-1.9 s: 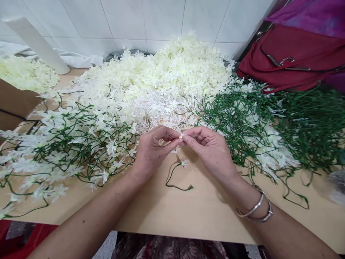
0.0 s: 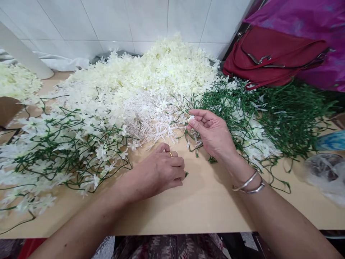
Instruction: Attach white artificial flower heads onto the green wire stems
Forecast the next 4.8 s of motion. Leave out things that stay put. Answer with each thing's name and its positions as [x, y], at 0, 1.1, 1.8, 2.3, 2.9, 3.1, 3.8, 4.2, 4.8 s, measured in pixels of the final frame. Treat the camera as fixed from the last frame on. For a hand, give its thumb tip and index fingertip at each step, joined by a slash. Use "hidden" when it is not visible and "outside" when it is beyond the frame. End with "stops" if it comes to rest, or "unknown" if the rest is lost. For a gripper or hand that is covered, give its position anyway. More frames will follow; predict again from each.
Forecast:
green wire stem: [185, 174] hidden [172, 138] [172, 142] [171, 139] [171, 141] [171, 144] [171, 140] [170, 140]
white flower head: [190, 119] [184, 124] [175, 137] [175, 141] [175, 138] [174, 140] [174, 142] [173, 136] [173, 137]
left hand: [185, 180]/[179, 179] [179, 152]/[177, 157] [170, 139]/[170, 139] [171, 142]/[171, 142] [169, 142]/[172, 139] [170, 142]/[171, 141] [170, 144]/[170, 148] [170, 142]/[168, 142] [168, 142]/[168, 142]
right hand: [188, 120]/[190, 115] [185, 123]/[189, 122] [174, 137]/[183, 135] [175, 142]/[181, 143] [174, 139]/[185, 139] [174, 141]/[185, 140] [173, 142]/[185, 140] [173, 143]/[175, 132] [172, 141]/[174, 140]

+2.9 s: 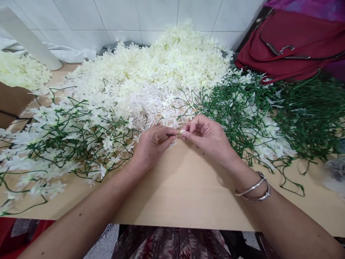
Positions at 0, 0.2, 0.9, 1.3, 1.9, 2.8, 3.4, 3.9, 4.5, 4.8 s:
left hand: [175, 136]/[178, 134] [176, 137]/[177, 136] [176, 139]/[176, 143] [176, 136]/[174, 137] [174, 137]/[174, 137] [174, 136]/[174, 138] [148, 112]/[107, 75] [168, 130]/[173, 117] [172, 111]/[175, 102] [169, 98]/[174, 97]
right hand: [181, 134]/[193, 134] [180, 136]/[192, 135] [179, 137]/[193, 135] [179, 137]/[182, 127] [179, 136]/[181, 135] [178, 135]/[178, 137] [182, 130]/[180, 130] [180, 133]/[181, 137] [194, 120]/[189, 122] [192, 121]/[189, 124]

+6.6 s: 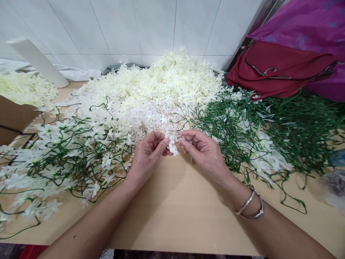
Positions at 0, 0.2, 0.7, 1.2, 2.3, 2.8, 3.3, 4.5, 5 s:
white flower head: [172, 145] [173, 143] [171, 141] [174, 145] [181, 144] [204, 127] [208, 126] [195, 135] [187, 141]
green wire stem: hidden hidden hidden hidden hidden hidden hidden [181, 154] [179, 166]
left hand: [171, 139]/[166, 142] [171, 141]/[167, 143] [173, 141]/[164, 141] [178, 142]/[172, 145] [175, 149]/[179, 143] [165, 143]/[170, 138] [195, 170]/[201, 161] [178, 148]/[179, 145] [181, 147]/[179, 146]
right hand: [181, 142]/[179, 134] [181, 142]/[179, 135] [184, 141]/[184, 141] [180, 147]/[180, 148] [183, 144]/[180, 138] [203, 127]/[208, 128] [205, 126]/[210, 127] [191, 135]/[196, 134] [184, 141]/[188, 140]

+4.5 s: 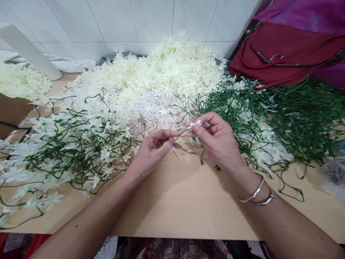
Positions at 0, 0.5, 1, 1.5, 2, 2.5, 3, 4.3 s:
white flower head: [195, 125] [186, 132] [185, 134] [181, 137] [179, 138] [178, 140] [178, 140] [176, 162]
green wire stem: [181, 146] [179, 158] [172, 157] [173, 157] [170, 156] [170, 158] [171, 160] [156, 174]
left hand: [178, 139]/[179, 136] [181, 138]/[179, 138] [177, 136]/[175, 138] [181, 139]/[175, 143] [178, 137]/[175, 143] [179, 139]/[177, 144] [181, 139]/[177, 145] [173, 154]/[169, 155]
right hand: [191, 126]/[196, 125] [183, 132]/[188, 132] [183, 135]/[184, 134] [180, 138]/[181, 137] [177, 139]/[180, 138] [177, 141]/[180, 140] [176, 141]/[180, 139] [182, 143]/[184, 146]

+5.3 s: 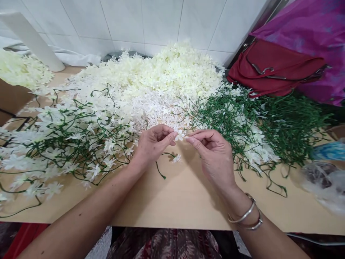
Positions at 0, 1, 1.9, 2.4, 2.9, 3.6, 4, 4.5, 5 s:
green wire stem: [157, 165] [157, 165] [157, 165] [157, 165] [167, 166] [170, 168] [172, 168] [173, 169] [171, 171]
white flower head: [180, 135] [185, 137] [189, 140] [191, 139] [200, 140] [184, 157] [181, 160] [181, 159] [178, 162]
left hand: [182, 134]/[175, 136] [187, 137]/[182, 141] [186, 142]/[186, 144] [180, 133]/[180, 132] [167, 177]/[168, 178] [174, 158]/[173, 154] [176, 160]/[174, 154] [177, 161]/[174, 155] [176, 160]/[172, 161]
right hand: [189, 140]/[195, 140] [188, 142]/[189, 146] [189, 141]/[192, 137] [192, 140]/[195, 143] [198, 139]/[202, 140] [184, 155]/[186, 152] [179, 159]/[183, 153] [178, 159]/[183, 154] [175, 160]/[181, 158]

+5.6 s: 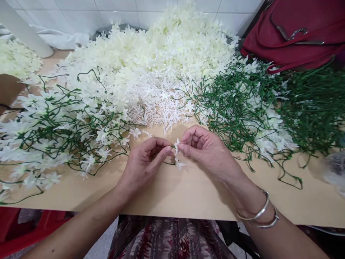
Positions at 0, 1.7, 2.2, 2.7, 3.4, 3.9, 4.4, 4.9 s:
green wire stem: hidden hidden hidden hidden [195, 99] [188, 92] [157, 132] [150, 137]
left hand: [172, 149]/[170, 148] [148, 148]/[152, 128] [158, 150]/[157, 133] [157, 148]/[156, 133] [157, 146]/[158, 133] [157, 146]/[160, 134] [146, 142]/[153, 132] [144, 145]/[153, 142]

